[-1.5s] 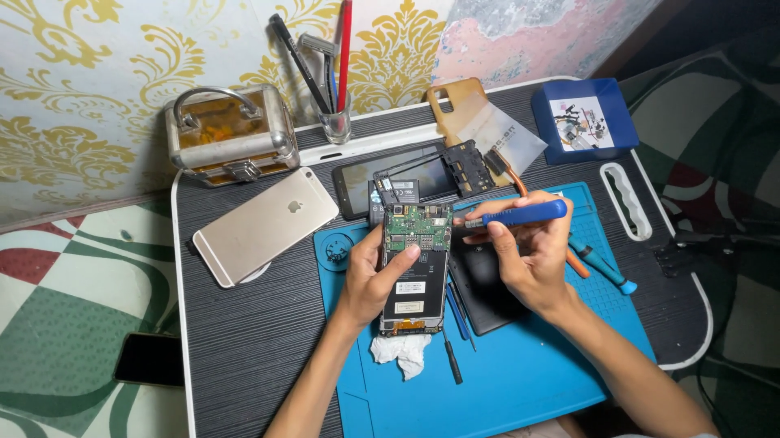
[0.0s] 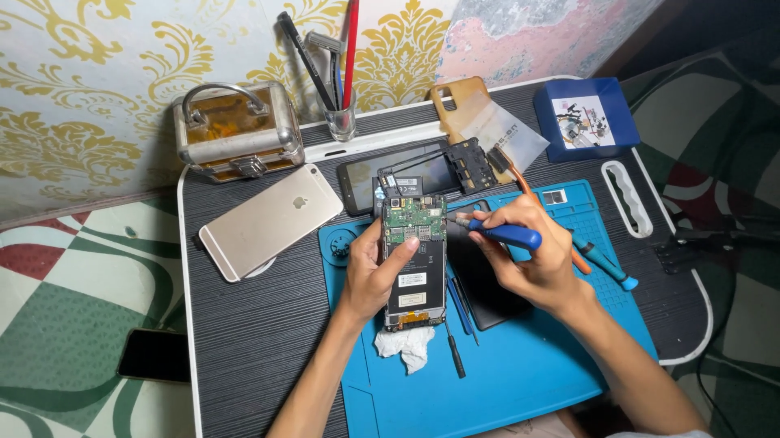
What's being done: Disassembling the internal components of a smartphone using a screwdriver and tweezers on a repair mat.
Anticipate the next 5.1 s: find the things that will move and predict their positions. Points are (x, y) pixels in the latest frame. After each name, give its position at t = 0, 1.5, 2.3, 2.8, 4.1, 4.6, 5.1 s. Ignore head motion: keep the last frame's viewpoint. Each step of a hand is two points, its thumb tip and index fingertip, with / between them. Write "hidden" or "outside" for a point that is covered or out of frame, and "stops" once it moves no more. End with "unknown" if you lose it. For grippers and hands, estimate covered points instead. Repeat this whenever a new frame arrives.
large blue-handled screwdriver: (495, 231) (499, 228) (494, 231) (494, 228) (492, 231) (475, 239) (472, 245)
left hand: (418, 238)/(421, 231) (419, 241)/(422, 234) (423, 243)/(425, 237) (425, 242)/(429, 234) (414, 244)/(407, 207) (420, 239)/(398, 278) (416, 253)/(414, 265)
right hand: (472, 229)/(486, 224) (491, 235)/(514, 197) (501, 240)/(527, 195) (478, 227)/(490, 216) (487, 236)/(475, 222) (468, 244)/(459, 231) (460, 244)/(448, 240)

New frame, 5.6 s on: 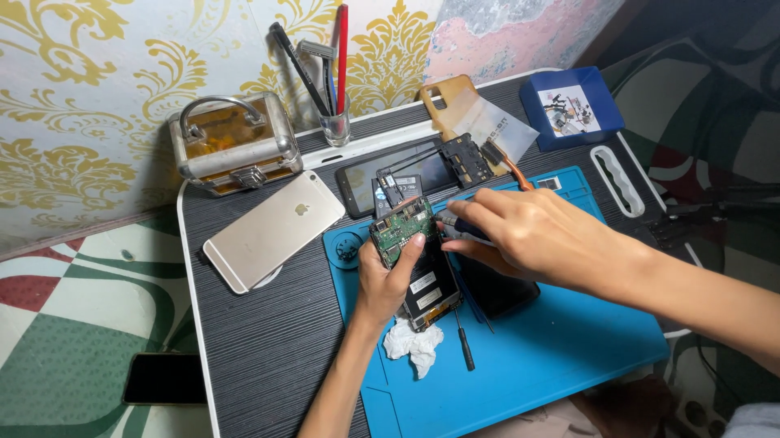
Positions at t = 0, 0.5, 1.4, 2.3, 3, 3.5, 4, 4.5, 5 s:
large blue-handled screwdriver: (469, 227) (459, 220) (460, 221) (496, 201) (499, 184) (501, 203) (497, 215) (497, 220) (479, 235)
left hand: (424, 231)/(413, 260) (409, 244)/(401, 266) (413, 246)/(414, 246) (416, 233)/(417, 250) (415, 235)/(416, 198) (420, 234)/(420, 197) (421, 234)/(416, 189) (414, 234)/(410, 188) (417, 232)/(411, 193)
right hand: (454, 240)/(456, 214) (460, 223)/(459, 222) (468, 226)/(471, 225) (479, 223)/(486, 165) (486, 191)/(486, 183) (483, 209)/(489, 197) (475, 220)/(481, 209) (477, 222)/(484, 213) (447, 232)/(456, 220)

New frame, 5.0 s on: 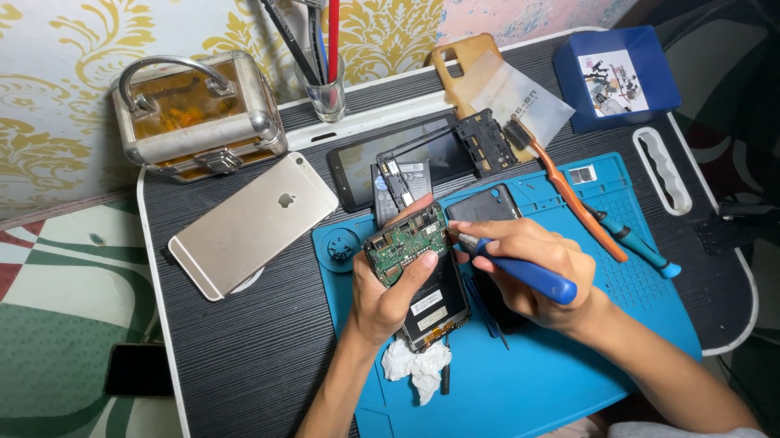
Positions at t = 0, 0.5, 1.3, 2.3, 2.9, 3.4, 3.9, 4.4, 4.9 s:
opened smartphone with exposed green circuit board: (418, 276) (419, 279) (417, 275) (415, 276) (413, 277) (415, 286) (409, 282) (403, 264) (434, 264)
large blue-handled screwdriver: (514, 265) (513, 266) (511, 263) (503, 249) (525, 240) (538, 246) (523, 252) (475, 221) (482, 213)
left hand: (432, 252)/(424, 197) (432, 254)/(427, 198) (430, 249)/(426, 193) (427, 254)/(428, 247) (410, 253)/(422, 199) (395, 255)/(425, 219) (360, 253)/(421, 197) (359, 231)/(352, 208) (398, 237)/(399, 258)
right hand: (472, 257)/(485, 245) (476, 266)/(476, 254) (484, 258)/(487, 245) (520, 253)/(511, 261) (519, 255)/(508, 229) (524, 255)/(543, 243) (520, 260)/(524, 248) (454, 250)/(445, 219) (457, 251)/(472, 232)

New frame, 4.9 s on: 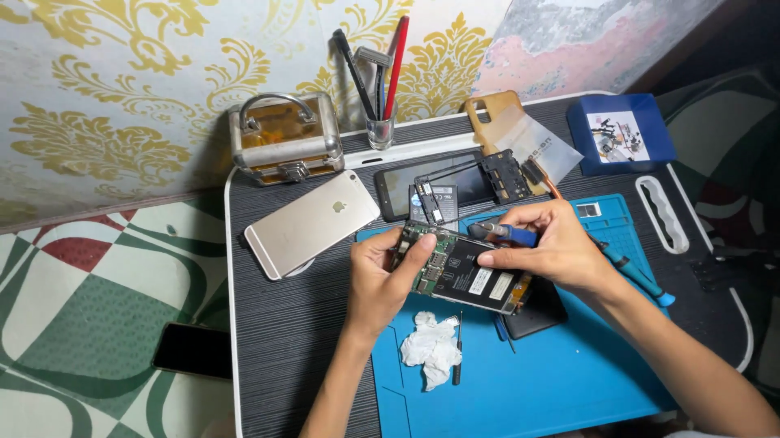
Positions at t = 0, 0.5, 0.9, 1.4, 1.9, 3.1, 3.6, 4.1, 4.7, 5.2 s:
opened smartphone with exposed green circuit board: (461, 268) (449, 257) (447, 244) (449, 245) (449, 246) (445, 257) (450, 260) (456, 260) (458, 269) (456, 268)
large blue-handled screwdriver: (502, 232) (529, 185) (496, 298) (486, 314) (485, 312) (480, 310) (481, 310) (500, 318) stops
left hand: (436, 242)/(433, 259) (414, 266)/(425, 253) (430, 272)/(425, 250) (429, 274)/(430, 255) (431, 278)/(431, 256) (431, 288)/(426, 267) (435, 289)/(431, 270) (445, 298)/(441, 273) (448, 297)/(449, 276) (448, 297)/(441, 275)
right hand: (479, 261)/(493, 247) (493, 219)/(518, 160) (489, 308)/(485, 288) (471, 321)/(487, 318) (471, 322)/(492, 322) (463, 319)/(456, 294) (480, 306)/(459, 287) (483, 314)/(468, 301) (476, 306)/(455, 299) (470, 312)/(458, 298)

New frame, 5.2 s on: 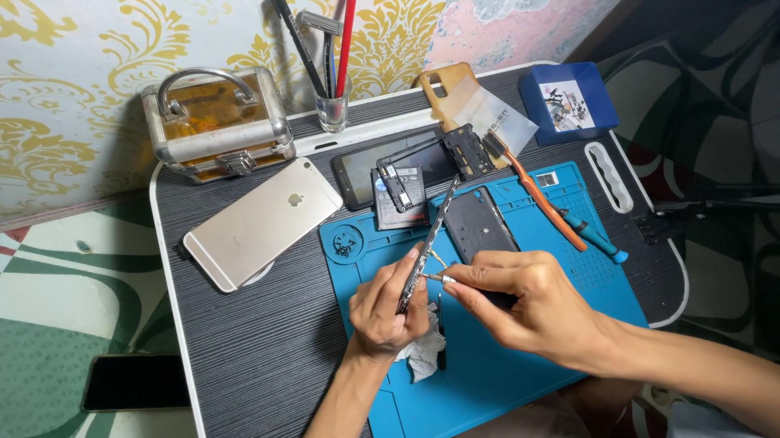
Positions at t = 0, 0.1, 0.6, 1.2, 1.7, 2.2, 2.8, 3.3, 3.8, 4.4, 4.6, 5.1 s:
opened smartphone with exposed green circuit board: (428, 245) (427, 244) (437, 240) (424, 241) (423, 241) (412, 238) (411, 234) (387, 258) (400, 272) stops
large blue-handled screwdriver: (480, 290) (481, 289) (485, 301) (471, 292) (466, 289) (488, 206) (489, 203) (469, 231) (456, 234) (473, 238) (481, 226) (483, 219)
left hand: (423, 277)/(413, 254) (422, 277)/(412, 254) (430, 287)/(423, 258) (417, 275)/(410, 253) (416, 274)/(405, 254) (372, 246)/(384, 238) (358, 249)/(403, 206) (327, 236)/(406, 208) (363, 244)/(388, 213) (321, 246)/(355, 227) (318, 248)/(357, 231) (346, 241)/(413, 229)
right hand: (450, 289)/(434, 276) (452, 291)/(435, 275) (459, 288)/(449, 314) (448, 293)/(442, 276) (447, 281)/(437, 266) (467, 205)/(471, 198) (453, 225)/(467, 216) (421, 253)/(461, 237) (397, 241)/(443, 237) (400, 242)/(456, 247) (404, 243)/(465, 235) (406, 241)/(466, 228)

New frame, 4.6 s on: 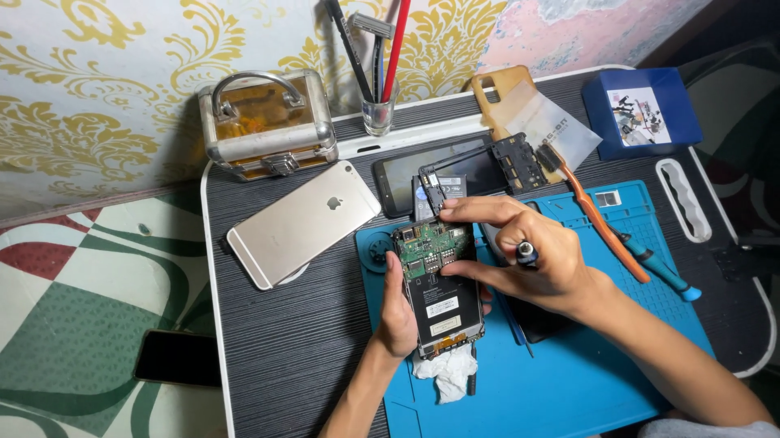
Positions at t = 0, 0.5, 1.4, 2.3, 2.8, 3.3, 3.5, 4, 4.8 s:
large blue-handled screwdriver: (526, 254) (529, 247) (536, 240) (540, 238) (555, 210) (517, 195) (498, 225) (555, 207) (559, 255)
left hand: (353, 250)/(393, 236) (380, 249)/(451, 242) (383, 255)/(471, 264) (381, 249)/(463, 243) (377, 251)/(483, 286) (374, 252)/(483, 293) (395, 272)/(488, 306) (420, 265)/(406, 276) (438, 265)/(437, 275)
right hand: (439, 263)/(507, 263) (442, 261)/(510, 255) (460, 273)/(528, 241) (467, 272)/(530, 238) (501, 237)/(548, 215) (508, 204)/(490, 193) (487, 234)/(470, 211) (517, 226)/(534, 202) (534, 266)/(543, 246)

